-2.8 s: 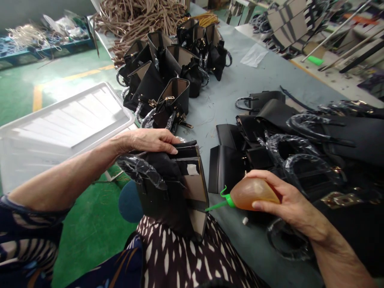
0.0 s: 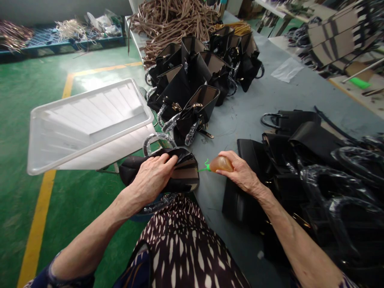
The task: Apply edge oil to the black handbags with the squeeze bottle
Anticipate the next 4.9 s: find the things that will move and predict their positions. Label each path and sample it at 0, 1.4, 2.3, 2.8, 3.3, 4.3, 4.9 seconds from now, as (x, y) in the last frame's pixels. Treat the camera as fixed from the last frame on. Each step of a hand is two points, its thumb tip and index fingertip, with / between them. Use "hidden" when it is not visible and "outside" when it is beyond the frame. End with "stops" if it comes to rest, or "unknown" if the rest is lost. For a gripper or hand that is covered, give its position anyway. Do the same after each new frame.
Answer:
amber squeeze bottle with green nozzle: (220, 165) (224, 176) (226, 186) (226, 193) (228, 201) (231, 212) (232, 215)
black handbag with tan side panels: (161, 171) (161, 189) stops
left hand: (173, 167)/(174, 164) (168, 191)/(172, 179) stops
right hand: (217, 169)/(217, 157) (220, 181)/(221, 168) (224, 189)/(224, 175) (224, 196)/(225, 181) (226, 204)/(227, 187) (230, 210)/(232, 198) (232, 210)/(235, 202)

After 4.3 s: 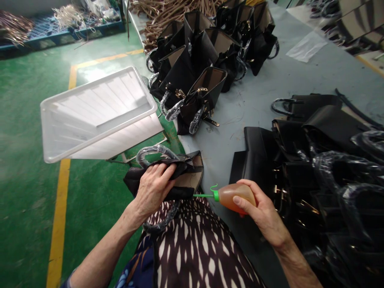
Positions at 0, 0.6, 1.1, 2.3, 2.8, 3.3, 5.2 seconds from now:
amber squeeze bottle with green nozzle: (236, 197) (236, 200) (237, 201) (293, 212) (340, 205) outside (258, 112)
black handbag with tan side panels: (165, 177) (164, 177) (164, 177) (166, 177) (158, 163) (198, 155) (205, 161)
left hand: (173, 178)/(175, 166) (173, 178)/(175, 166) (173, 178)/(175, 166) (175, 173)/(174, 162) (173, 161)/(177, 150) (214, 175)/(219, 170) (186, 189)/(188, 193)
right hand: (235, 195)/(237, 184) (237, 195)/(239, 188) (239, 196)/(241, 190) (298, 203)/(270, 194) unknown

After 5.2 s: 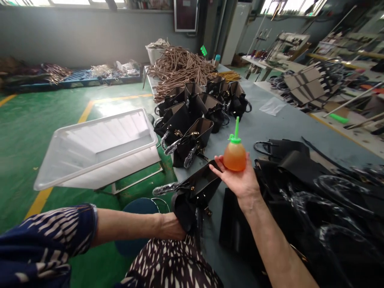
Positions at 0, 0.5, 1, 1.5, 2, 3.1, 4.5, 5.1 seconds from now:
amber squeeze bottle with green nozzle: (235, 156) (244, 166) (244, 167) (244, 176) (236, 186) (229, 177) (230, 208) (239, 230)
black handbag with tan side panels: (196, 196) (187, 205) (193, 201) (189, 197) (183, 199) (188, 196) (172, 215) (157, 247)
right hand: (245, 151)/(230, 153) (262, 164)/(240, 161) (261, 165)/(240, 162) (263, 174)/(243, 169) (252, 180)/(233, 177) (244, 172)/(230, 170) (241, 200)/(224, 200) (243, 223)/(234, 216)

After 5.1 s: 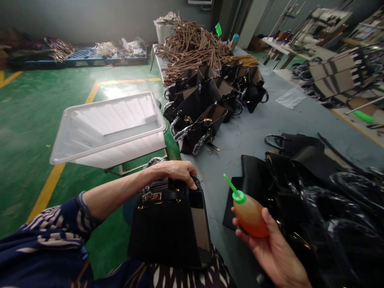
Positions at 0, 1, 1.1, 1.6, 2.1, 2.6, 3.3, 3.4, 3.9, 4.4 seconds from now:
amber squeeze bottle with green nozzle: (250, 215) (255, 202) (254, 202) (256, 203) (260, 208) (263, 213) (262, 221) (262, 222) (262, 219) (262, 230)
black handbag with tan side panels: (170, 222) (173, 224) (173, 225) (173, 225) (174, 221) (176, 220) stops
left hand: (195, 190)/(192, 188) (202, 196)/(197, 190) (202, 195)/(196, 190) (202, 197)/(197, 191) (202, 195)/(197, 189) stops
right hand: (257, 209)/(244, 203) (253, 211)/(258, 187) (253, 211)/(257, 188) (254, 214)/(259, 189) (258, 220)/(260, 195) (260, 225)/(262, 199) (258, 234)/(257, 207) (258, 235)/(257, 208) (258, 231)/(258, 206) (258, 242)/(255, 217)

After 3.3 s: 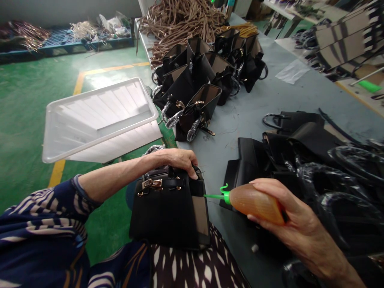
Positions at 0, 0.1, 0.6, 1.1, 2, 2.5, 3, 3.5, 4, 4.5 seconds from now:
amber squeeze bottle with green nozzle: (255, 202) (255, 203) (255, 201) (254, 211) (254, 213) (275, 184) (258, 163) (246, 155) (242, 154) (241, 159)
black handbag with tan side panels: (170, 206) (170, 207) (170, 206) (170, 204) (167, 199) (164, 165) (177, 158) (178, 155) (178, 155) (179, 158)
left hand: (197, 180)/(191, 176) (197, 180)/(191, 176) (197, 180)/(192, 175) (195, 178)/(190, 175) (187, 170)/(182, 168) (173, 137)/(169, 138) (183, 144)/(179, 148) (186, 142)/(181, 146) (188, 143)/(183, 146) (191, 151)/(187, 153)
right hand: (250, 214)/(250, 189) (250, 215)/(250, 190) (250, 212)/(251, 188) (250, 223)/(248, 199) (251, 222)/(247, 197) (278, 182)/(277, 170) (257, 165)/(265, 153) (240, 158)/(249, 145) (235, 158)/(242, 145) (236, 163)/(238, 149)

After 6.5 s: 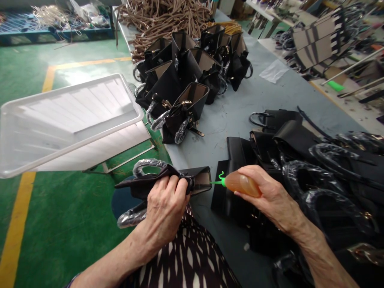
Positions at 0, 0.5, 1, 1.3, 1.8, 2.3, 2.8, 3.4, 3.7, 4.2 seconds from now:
amber squeeze bottle with green nozzle: (241, 184) (244, 188) (245, 193) (245, 194) (244, 197) (242, 202) (238, 204) (234, 203) (229, 203) (227, 203)
black handbag with tan side panels: (167, 183) (166, 189) (168, 193) (168, 194) (169, 194) (168, 193) (169, 193) (168, 191) (168, 190) (169, 187)
left hand: (184, 190)/(184, 190) (185, 203)/(186, 202) (186, 212)/(187, 209) (185, 214)/(186, 211) (182, 215)/(184, 212) (179, 215)/(183, 209) (175, 215)/(182, 206) (167, 210)/(177, 207) (167, 207)/(176, 203) (166, 202)/(175, 198)
right hand: (236, 188)/(235, 175) (239, 193)/(238, 176) (239, 197)/(240, 179) (241, 197)/(242, 179) (240, 199)/(242, 183) (240, 202)/(241, 186) (235, 203)/(236, 189) (231, 202)/(232, 188) (227, 201)/(229, 188) (226, 201)/(227, 188)

